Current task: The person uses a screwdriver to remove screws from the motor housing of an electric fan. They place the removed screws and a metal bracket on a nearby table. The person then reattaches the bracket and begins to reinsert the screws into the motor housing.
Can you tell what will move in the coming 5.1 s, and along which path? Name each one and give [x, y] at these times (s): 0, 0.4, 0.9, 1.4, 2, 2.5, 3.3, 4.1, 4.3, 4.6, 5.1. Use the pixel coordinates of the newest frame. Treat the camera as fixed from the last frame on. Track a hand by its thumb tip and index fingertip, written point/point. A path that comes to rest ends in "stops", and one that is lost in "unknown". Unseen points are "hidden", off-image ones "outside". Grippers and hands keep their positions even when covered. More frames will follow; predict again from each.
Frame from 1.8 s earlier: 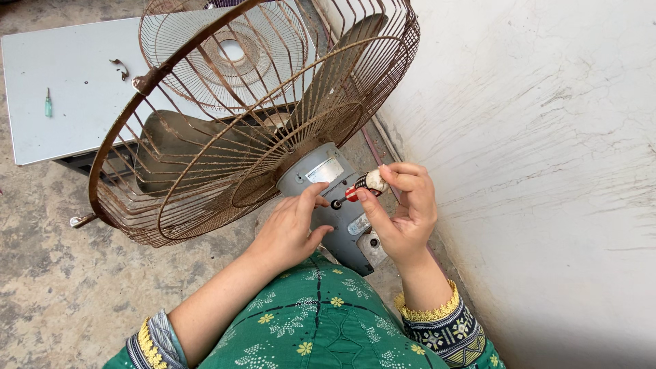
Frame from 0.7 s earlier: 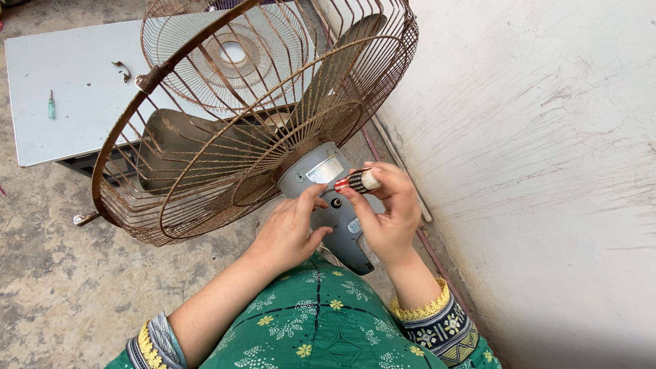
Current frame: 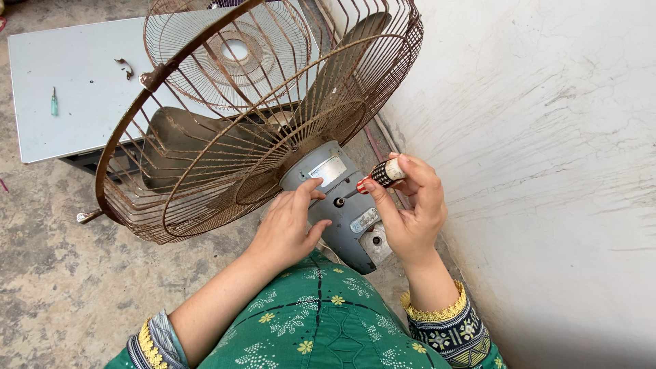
screwdriver with red, black and white handle: [377, 178] [370, 180] [371, 179] [368, 181] [370, 178] [370, 176] [366, 169] [390, 178] [384, 181] [378, 182] [379, 178]
right hand: [371, 183]/[400, 160] [364, 187]/[390, 162] [365, 184]/[389, 159] [357, 191]/[385, 163] [369, 185]/[390, 153] [366, 181]/[388, 154] [368, 174]/[381, 158] [388, 183]/[415, 158] [383, 187]/[413, 161] [376, 187]/[404, 161] [377, 185]/[405, 160]

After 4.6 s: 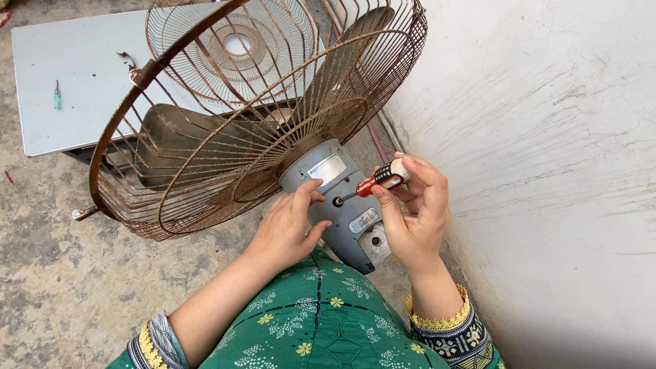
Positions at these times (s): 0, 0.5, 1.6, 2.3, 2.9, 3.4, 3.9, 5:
left hand: [325, 225]/[317, 181] [325, 226]/[317, 181] [325, 226]/[317, 181] [324, 225]/[316, 181] [317, 229]/[307, 186] [305, 233]/[294, 191] [304, 238]/[290, 195] [307, 233]/[302, 204]
right hand: [377, 186]/[407, 160] [378, 184]/[407, 158] [374, 186]/[401, 161] [375, 184]/[402, 158] [372, 191]/[390, 165] [360, 213]/[387, 191] [375, 197]/[391, 180] [378, 198]/[396, 186]

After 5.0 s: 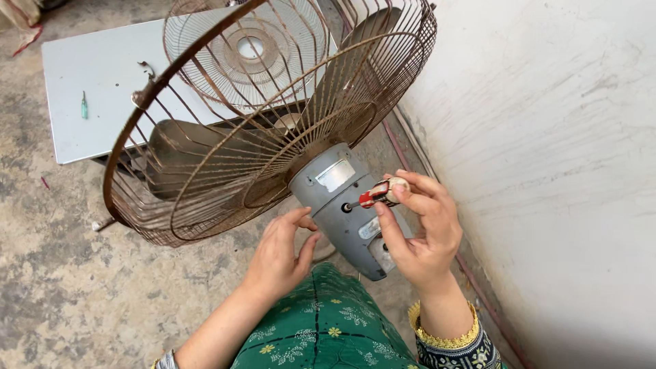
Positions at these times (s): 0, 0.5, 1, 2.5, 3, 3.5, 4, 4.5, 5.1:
screwdriver with red, black and white handle: [377, 194] [374, 190] [369, 193] [380, 195] [393, 200] [393, 200] [397, 195] [393, 176] [365, 164]
left hand: [313, 238]/[305, 210] [304, 239]/[300, 206] [328, 234]/[320, 200] [320, 258]/[298, 231] [320, 302]/[289, 279] [322, 294]/[292, 272] [355, 246]/[331, 222] [339, 225]/[323, 190] [303, 218]/[301, 177]
right hand: [381, 204]/[398, 192] [378, 199]/[399, 190] [373, 206]/[389, 192] [385, 208]/[396, 189] [403, 205]/[408, 187] [405, 205]/[410, 188] [412, 201]/[415, 180] [412, 185]/[417, 160] [372, 176]/[381, 149]

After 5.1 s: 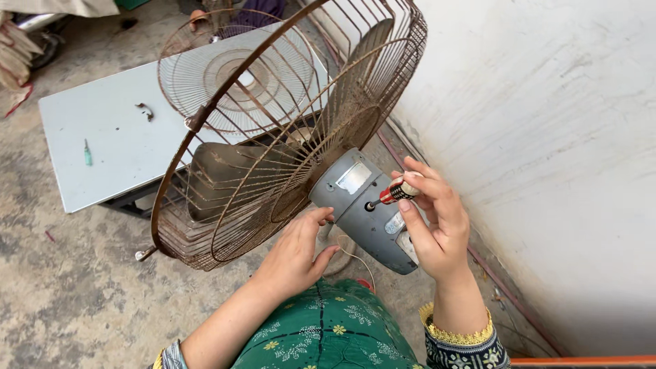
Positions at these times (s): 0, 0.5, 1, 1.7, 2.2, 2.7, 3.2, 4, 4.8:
left hand: [335, 250]/[328, 210] [358, 239]/[349, 199] [375, 235]/[360, 197] [375, 242]/[359, 204] [375, 244]/[359, 206] [375, 247]/[362, 208] [375, 248]/[361, 209] [383, 247]/[367, 211] [388, 245]/[365, 217]
right hand: [402, 203]/[410, 178] [400, 201]/[404, 178] [405, 205]/[409, 182] [407, 208]/[416, 181] [411, 199]/[416, 177] [407, 197]/[417, 173] [401, 204]/[417, 172] [402, 207]/[411, 179] [418, 200]/[418, 181]

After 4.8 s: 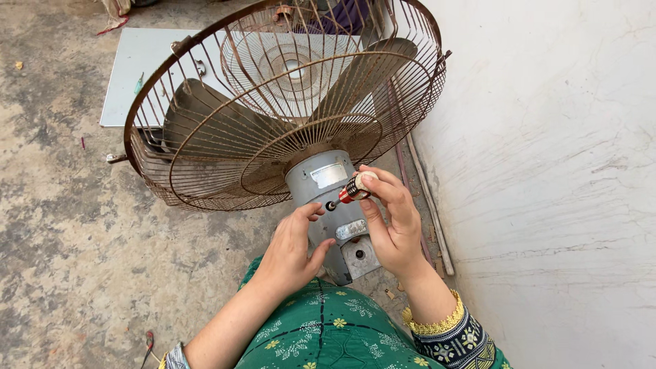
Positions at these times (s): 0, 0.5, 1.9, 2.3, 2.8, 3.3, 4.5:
left hand: [329, 244]/[317, 205] [318, 239]/[316, 197] [309, 240]/[309, 197] [307, 237]/[309, 194] unknown
right hand: [364, 201]/[366, 178] [354, 199]/[369, 173] [348, 195]/[372, 173] [351, 191]/[367, 166] [348, 189]/[365, 166] [340, 189]/[359, 168] [345, 192]/[357, 172]

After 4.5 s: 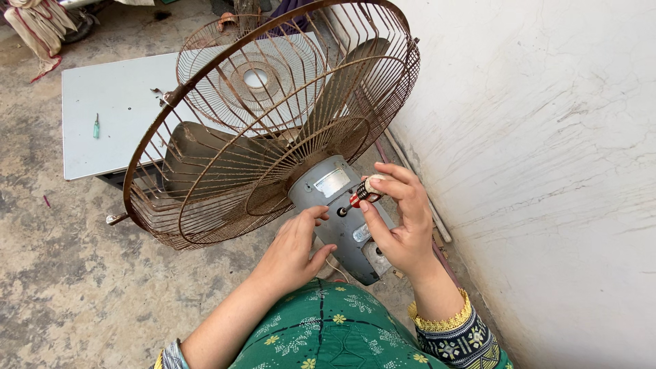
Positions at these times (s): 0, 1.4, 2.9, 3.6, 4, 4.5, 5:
screwdriver with red, black and white handle: [364, 193] [365, 194] [398, 191] [372, 197] [371, 192] [375, 192] [377, 190]
left hand: [332, 249]/[324, 208] [339, 221]/[335, 188] [341, 214]/[333, 189] [334, 217]/[325, 181] [329, 219]/[315, 183] stops
right hand: [363, 204]/[373, 184] [371, 204]/[381, 173] [400, 203]/[420, 180] [378, 209]/[389, 183] [373, 202]/[388, 174] [369, 196]/[392, 171] [370, 193]/[393, 168]

